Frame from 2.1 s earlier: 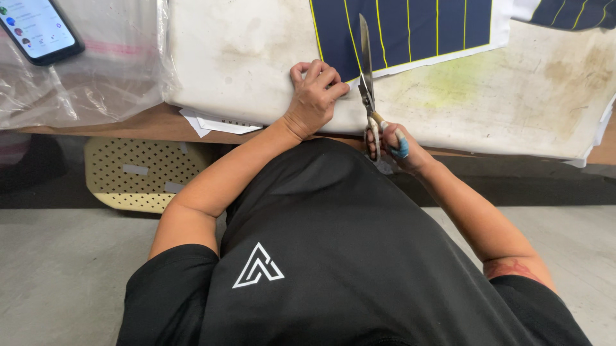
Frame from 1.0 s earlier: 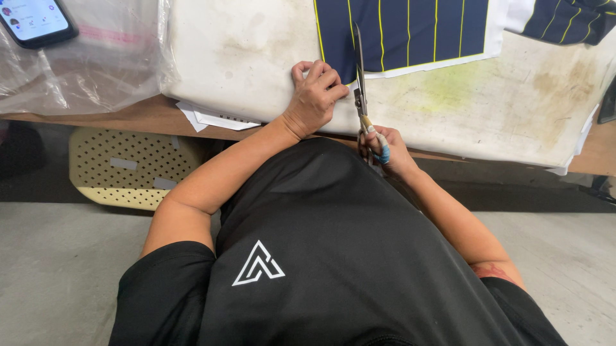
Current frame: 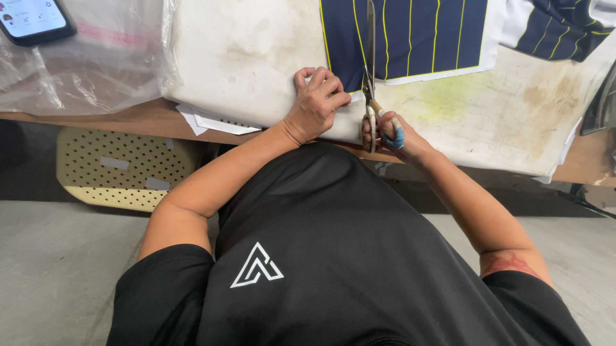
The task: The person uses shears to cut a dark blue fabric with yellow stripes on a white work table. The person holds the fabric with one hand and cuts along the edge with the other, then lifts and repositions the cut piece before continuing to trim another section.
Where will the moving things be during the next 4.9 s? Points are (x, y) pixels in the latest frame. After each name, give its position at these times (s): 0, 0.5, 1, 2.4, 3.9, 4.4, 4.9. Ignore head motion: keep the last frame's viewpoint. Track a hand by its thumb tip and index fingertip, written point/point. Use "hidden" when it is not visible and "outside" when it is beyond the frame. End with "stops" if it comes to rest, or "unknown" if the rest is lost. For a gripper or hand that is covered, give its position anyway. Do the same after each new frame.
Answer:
large metal shears: (370, 93) (368, 96) (364, 96) (358, 43) (434, 144) (417, 178) (396, 139)
navy fabric panel with yellow stripes: (404, 35) (405, 34) (400, 28) outside outside (432, 64) (427, 58)
left hand: (333, 102)/(345, 103) (333, 102)/(346, 104) (328, 100)/(341, 102) (319, 94)/(329, 94) (371, 105)/(392, 67) (366, 144)/(377, 122) (357, 137)/(358, 134)
right hand: (391, 115)/(367, 132) (384, 118)/(368, 137) (373, 118)/(366, 137) (362, 74)/(358, 92) (443, 196)/(415, 175) (436, 222)/(400, 204) (420, 162)/(398, 175)

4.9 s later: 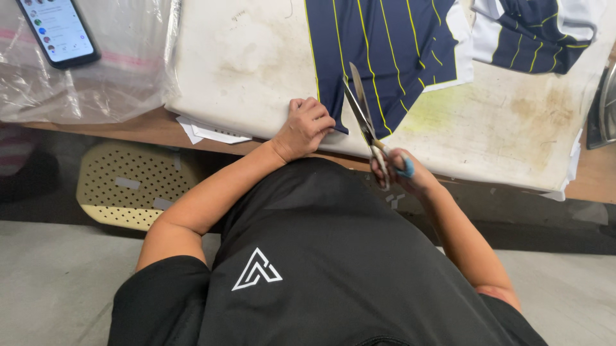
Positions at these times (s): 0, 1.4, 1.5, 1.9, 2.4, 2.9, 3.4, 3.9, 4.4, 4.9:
large metal shears: (369, 133) (354, 79) (354, 78) (356, 76) (353, 82) (353, 85) (352, 88) (349, 91) (356, 88) (354, 95)
navy fabric panel with yellow stripes: (383, 50) (379, 35) (378, 35) (380, 36) (379, 37) (377, 37) stops
left hand: (330, 130)/(330, 127) (317, 120)/(328, 115) (318, 121)/(328, 115) (316, 120)/(328, 116) (319, 124)/(328, 119) stops
right hand: (393, 151)/(377, 171) (376, 98)/(356, 120) (379, 97)/(356, 120) (384, 94)/(359, 119) (373, 101)/(356, 120) (381, 98)/(357, 123) (366, 106)/(356, 127) (364, 110)/(347, 129) (377, 107)/(359, 128) (366, 115)/(358, 132)

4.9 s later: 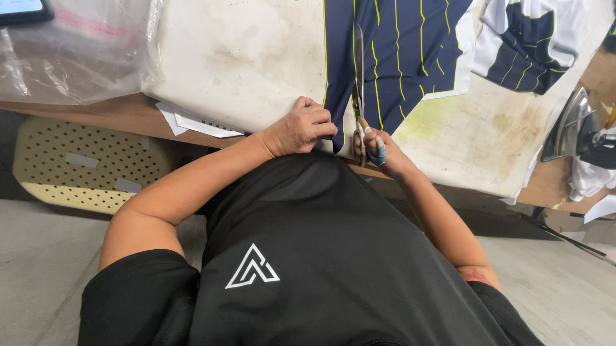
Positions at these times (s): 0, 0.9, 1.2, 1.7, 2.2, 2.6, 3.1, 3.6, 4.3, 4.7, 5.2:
large metal shears: (359, 109) (361, 103) (360, 104) (356, 109) (358, 113) (361, 110) (362, 95) (361, 93) (356, 97) (357, 97) (356, 77)
navy fabric panel with yellow stripes: (392, 55) (392, 54) (392, 56) (391, 57) (392, 57) (392, 55) (394, 45) (392, 39) (392, 38) (393, 37) (389, 30)
left hand: (324, 138)/(330, 136) (322, 136)/(331, 136) (325, 137)/(331, 137) (327, 139)/(331, 138) (329, 141)/(333, 137) (346, 43)/(351, 3) (334, 47)/outside (331, 43)/outside (328, 45)/outside (329, 44)/outside (328, 41)/outside
right hand: (370, 134)/(356, 145) (376, 126)/(357, 142) (372, 132)/(358, 145) (360, 135)/(355, 148) (357, 135)/(357, 148) (367, 134)/(360, 149) (369, 125)/(362, 134) (365, 120)/(364, 132) (359, 122)/(359, 134) (362, 121)/(362, 137) (358, 102)/(358, 118)

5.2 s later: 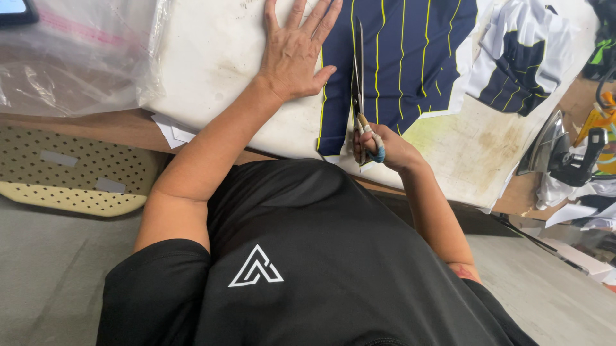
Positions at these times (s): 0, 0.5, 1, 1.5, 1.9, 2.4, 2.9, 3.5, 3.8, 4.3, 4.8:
large metal shears: (358, 105) (351, 106) (353, 106) (357, 83) (352, 86) (350, 86) (354, 72) (354, 80) (402, 156) (400, 183) (386, 177)
navy fabric panel with yellow stripes: (395, 67) (393, 66) (393, 63) (394, 59) (394, 59) (393, 57) (394, 55) (395, 54) (396, 75) (407, 110) (413, 117)
left hand: (333, 68)/outside (333, 68)/outside (332, 68)/outside (334, 67)/outside (333, 66)/outside (332, 66)/outside (333, 67)/outside (333, 65)/outside (350, 120)/(372, 76) (340, 182)/(366, 164) (356, 135)/(373, 107)
right hand: (358, 132)/(356, 143) (352, 135)/(353, 144) (354, 131)/(355, 146) (361, 110)/(357, 127) (352, 109)/(350, 131) (354, 116)/(348, 131) (355, 105)/(351, 118) (353, 105)/(356, 125) (399, 192)/(392, 190) (388, 216)/(382, 200) (398, 201)/(379, 203)

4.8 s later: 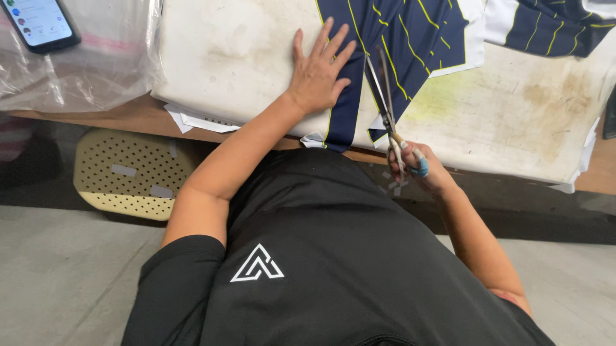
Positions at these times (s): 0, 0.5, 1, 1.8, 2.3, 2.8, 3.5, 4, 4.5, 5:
large metal shears: (390, 125) (386, 96) (382, 87) (363, 60) (362, 64) (361, 62) (362, 66) (359, 52) (358, 55) (357, 57)
navy fabric panel with yellow stripes: (402, 46) (399, 28) (396, 23) (392, 15) stops
left hand: (347, 84)/(354, 45) (347, 90)/(344, 32) unknown
right hand: (405, 147)/(391, 161) (405, 115)/(397, 134) (400, 106)/(392, 122) (381, 74)/(373, 97) (374, 82)/(370, 101) (375, 78)/(369, 101) (371, 82)/(369, 103) (377, 68)/(367, 93) (371, 71)/(368, 95) (373, 72)/(365, 96)

